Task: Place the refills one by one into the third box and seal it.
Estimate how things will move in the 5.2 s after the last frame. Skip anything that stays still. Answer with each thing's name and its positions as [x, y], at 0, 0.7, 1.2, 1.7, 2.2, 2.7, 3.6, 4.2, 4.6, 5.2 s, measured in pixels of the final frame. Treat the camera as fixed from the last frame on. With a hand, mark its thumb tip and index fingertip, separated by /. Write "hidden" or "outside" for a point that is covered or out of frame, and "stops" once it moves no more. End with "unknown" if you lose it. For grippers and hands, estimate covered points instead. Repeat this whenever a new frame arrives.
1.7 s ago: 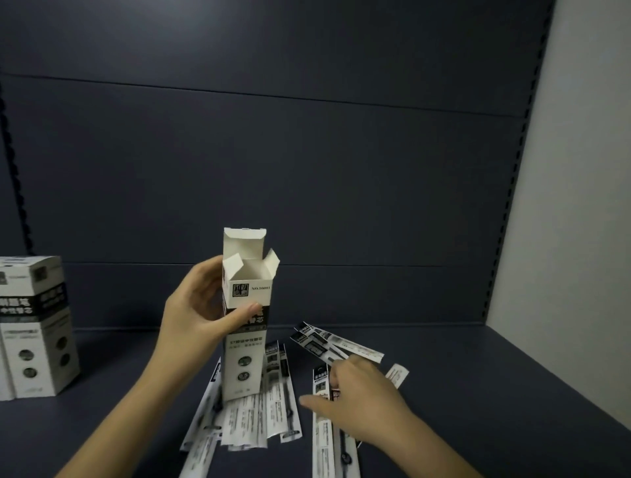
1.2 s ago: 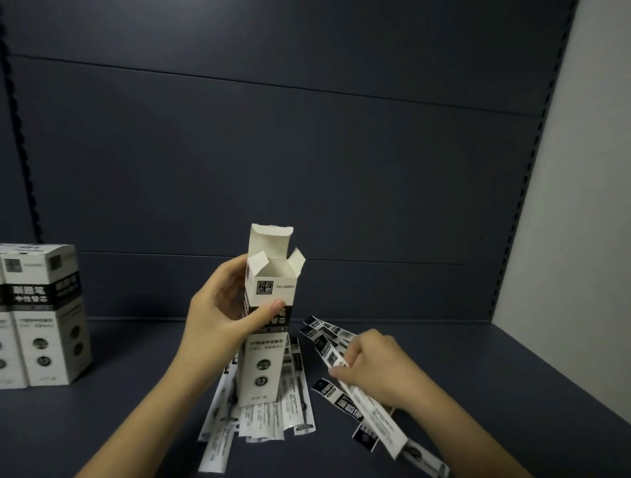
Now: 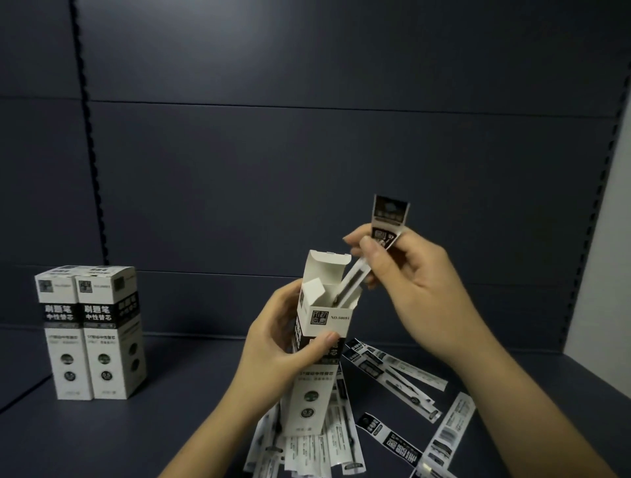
open white refill box: [317, 355] [317, 316] stops
pen refill packet: [367, 256] [362, 293] [349, 314] hidden hidden hidden hidden hidden hidden hidden
pen refill packet: [404, 448] [404, 448] [404, 448] [404, 448] [444, 477] [391, 380] [402, 279] [336, 320] hidden hidden
left hand: [333, 331]/[314, 280] [333, 341]/[317, 282] [329, 345]/[321, 287] [328, 342]/[320, 285] [328, 343]/[317, 287] [326, 344]/[315, 286] [325, 340]/[314, 286] [327, 342]/[314, 288] [334, 346]/[319, 291] [328, 345]/[316, 289]
right hand: [363, 240]/[344, 242] [368, 290]/[353, 289] [352, 330]/[339, 307] [384, 342]/[370, 315] outside/[408, 441] [384, 388]/[381, 388] [413, 269]/[384, 287] [339, 323]/[335, 319] [331, 346]/[329, 332] [378, 337]/[364, 308]

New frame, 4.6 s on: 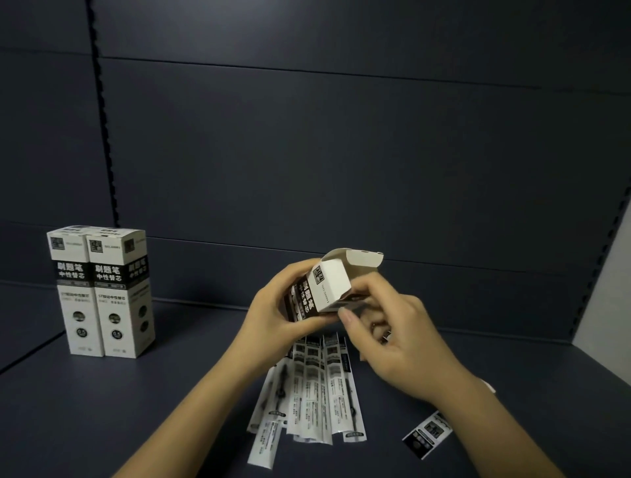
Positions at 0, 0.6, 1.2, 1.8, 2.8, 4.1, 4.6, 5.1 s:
pen refill packet: [436, 429] [436, 429] [436, 429] [445, 395] [445, 262] hidden hidden hidden
pen refill packet: hidden [339, 390] [339, 390] [339, 390] [339, 390] [339, 390] [338, 388] [345, 361]
pen refill packet: hidden [353, 395] [353, 395] [353, 395] [353, 395] [353, 395] [353, 395] [347, 374]
left hand: [342, 319]/[329, 263] [335, 318]/[327, 260] [336, 320]/[329, 261] [332, 315]/[327, 261] [330, 321]/[325, 266] [331, 320]/[326, 265] [322, 312]/[315, 258] [323, 315]/[320, 262]
right hand: [340, 316]/[339, 303] [389, 310]/[376, 281] [450, 454]/[416, 400] [421, 387]/[408, 389] [423, 270]/[429, 264] [345, 325]/[333, 280] [319, 387]/[329, 360] [360, 378]/[350, 356]

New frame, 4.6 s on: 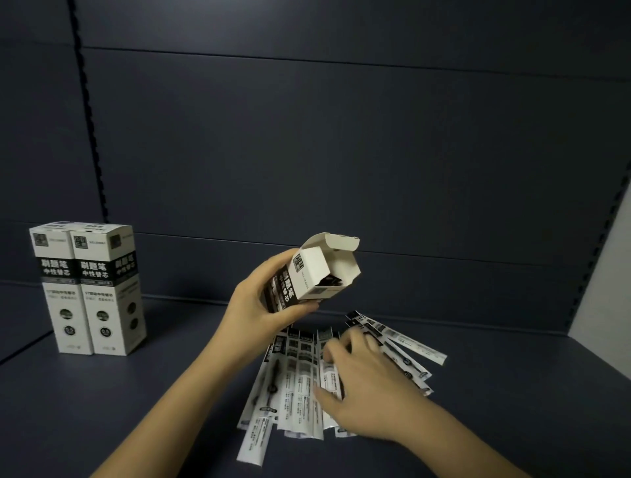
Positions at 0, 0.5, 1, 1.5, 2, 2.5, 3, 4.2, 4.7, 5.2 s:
open white refill box: [304, 278] [306, 282] [301, 276] [295, 274] [306, 283] [308, 287] [312, 288] [317, 294] [307, 285] [310, 286]
pen refill packet: [330, 382] [338, 355] [340, 342] [358, 309] [427, 257] [424, 265] [386, 278] hidden hidden hidden
pen refill packet: [344, 432] [339, 389] [334, 351] [375, 371] [375, 371] [375, 371] [375, 371] [375, 371] [375, 371] [369, 375]
left hand: [313, 306]/[306, 251] [314, 310]/[310, 255] [311, 305]/[306, 253] [304, 303]/[299, 252] [311, 312]/[310, 260] [315, 319]/[312, 264] [318, 320]/[314, 265] [325, 326]/[322, 269] [315, 315]/[313, 262] [319, 317]/[313, 262]
right hand: [311, 382]/[322, 354] [353, 372]/[343, 350] [356, 361]/[356, 353] [362, 317]/[362, 320] [410, 274]/[412, 259] [408, 277]/[406, 269] [393, 281]/[388, 281] [343, 321]/[339, 315] [380, 299]/[372, 303] [355, 370]/[356, 348]

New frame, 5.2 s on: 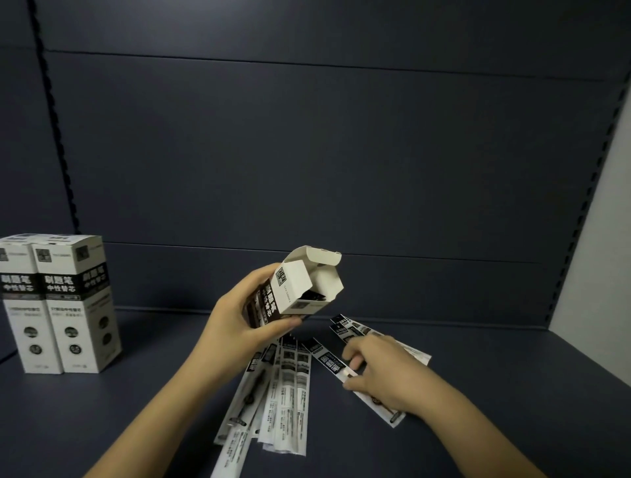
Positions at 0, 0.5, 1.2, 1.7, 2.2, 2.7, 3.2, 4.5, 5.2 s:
open white refill box: [288, 293] [286, 291] [290, 298] [294, 298] [296, 301] [301, 306] [293, 297] [292, 296] [283, 288]
pen refill packet: [353, 380] [336, 356] [421, 259] [392, 278] [364, 298] [333, 303] hidden hidden hidden
pen refill packet: [377, 352] [377, 352] [377, 352] [377, 352] [377, 352] [377, 352] [377, 352] [359, 338] [388, 300]
left hand: [298, 324]/[291, 267] [295, 324]/[290, 270] [298, 330]/[293, 274] [300, 332]/[295, 275] [305, 334]/[298, 276] [307, 337]/[307, 280] [299, 330]/[295, 273] [299, 329]/[295, 273] [290, 321]/[287, 269]
right hand: [339, 376]/[340, 353] [351, 366]/[346, 360] [414, 262]/[402, 267] [379, 274]/[367, 284] [347, 306]/[357, 295] [325, 345]/[305, 322] [363, 310]/[347, 283] [365, 353]/[371, 339] [374, 316]/[373, 311]

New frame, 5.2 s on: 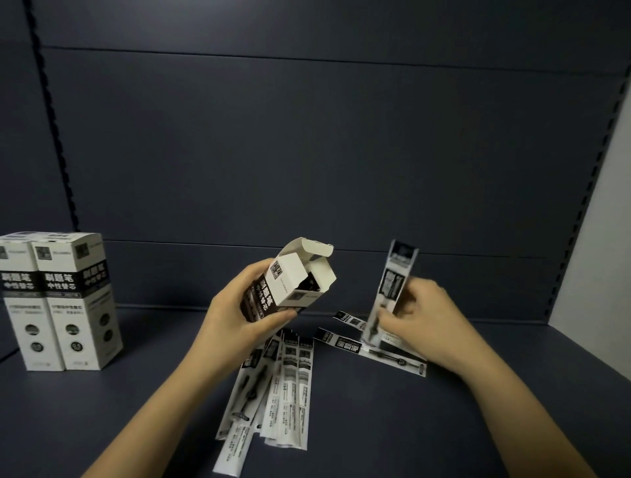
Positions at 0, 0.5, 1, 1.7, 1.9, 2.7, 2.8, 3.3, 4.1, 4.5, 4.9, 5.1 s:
open white refill box: [283, 284] [290, 292] [297, 295] [298, 297] [291, 290] [293, 292] [291, 291] [290, 291] [297, 294] [299, 295] [301, 297] [305, 301]
pen refill packet: [388, 296] [406, 261] [365, 285] [326, 299] hidden hidden hidden hidden hidden hidden hidden hidden
pen refill packet: [372, 353] [372, 353] [372, 353] [372, 353] [372, 353] [374, 363] [360, 357] [400, 275] [380, 275] [354, 288] [332, 298] hidden
left hand: [291, 317]/[287, 265] [298, 322]/[293, 268] [304, 327]/[298, 271] [305, 328]/[300, 272] [299, 321]/[294, 269] [301, 322]/[296, 270] [300, 321]/[295, 269] [298, 321]/[294, 269] [305, 327]/[300, 271] [308, 327]/[303, 273] [309, 330]/[304, 274] [314, 334]/[309, 278]
right hand: [374, 312]/[373, 306] [403, 264]/[381, 267] [360, 284]/[358, 280] [346, 322]/[328, 299] [383, 284]/[377, 278] [375, 366]/[370, 354] [376, 364]/[372, 359] [392, 270]/[366, 284] [391, 263]/[365, 283] [361, 289]/[348, 282] [349, 294]/[330, 290] [342, 304]/[320, 294]

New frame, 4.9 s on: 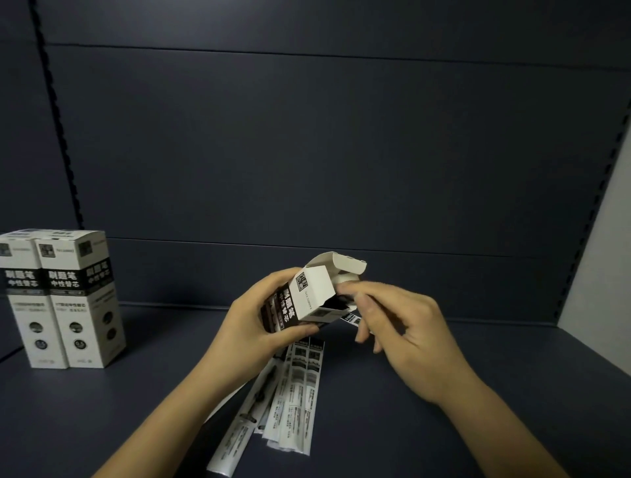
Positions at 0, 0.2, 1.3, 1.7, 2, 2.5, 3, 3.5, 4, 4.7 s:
open white refill box: [306, 297] [309, 301] [302, 294] [302, 293] [301, 293] [293, 282] [301, 293] [303, 295] [305, 296] [281, 278]
pen refill packet: [353, 319] [359, 322] [377, 331] [374, 328] [358, 338] [367, 323] [437, 255] [409, 265] [364, 288] [311, 273]
left hand: [313, 330]/[308, 274] [318, 334]/[314, 277] [310, 328]/[306, 272] [308, 327]/[303, 272] [307, 329]/[303, 272] [298, 319]/[290, 262] [309, 327]/[304, 271] [309, 329]/[307, 274] [313, 328]/[309, 274] [293, 310]/[283, 256]
right hand: [355, 294]/[335, 290] [348, 304]/[324, 293] [379, 335]/[391, 342] [411, 340]/[396, 343] [381, 338]/[384, 348] [371, 328]/[356, 336] [406, 273]/[409, 257] [425, 253]/[386, 282] [361, 294]/[370, 284] [318, 324]/[333, 307]

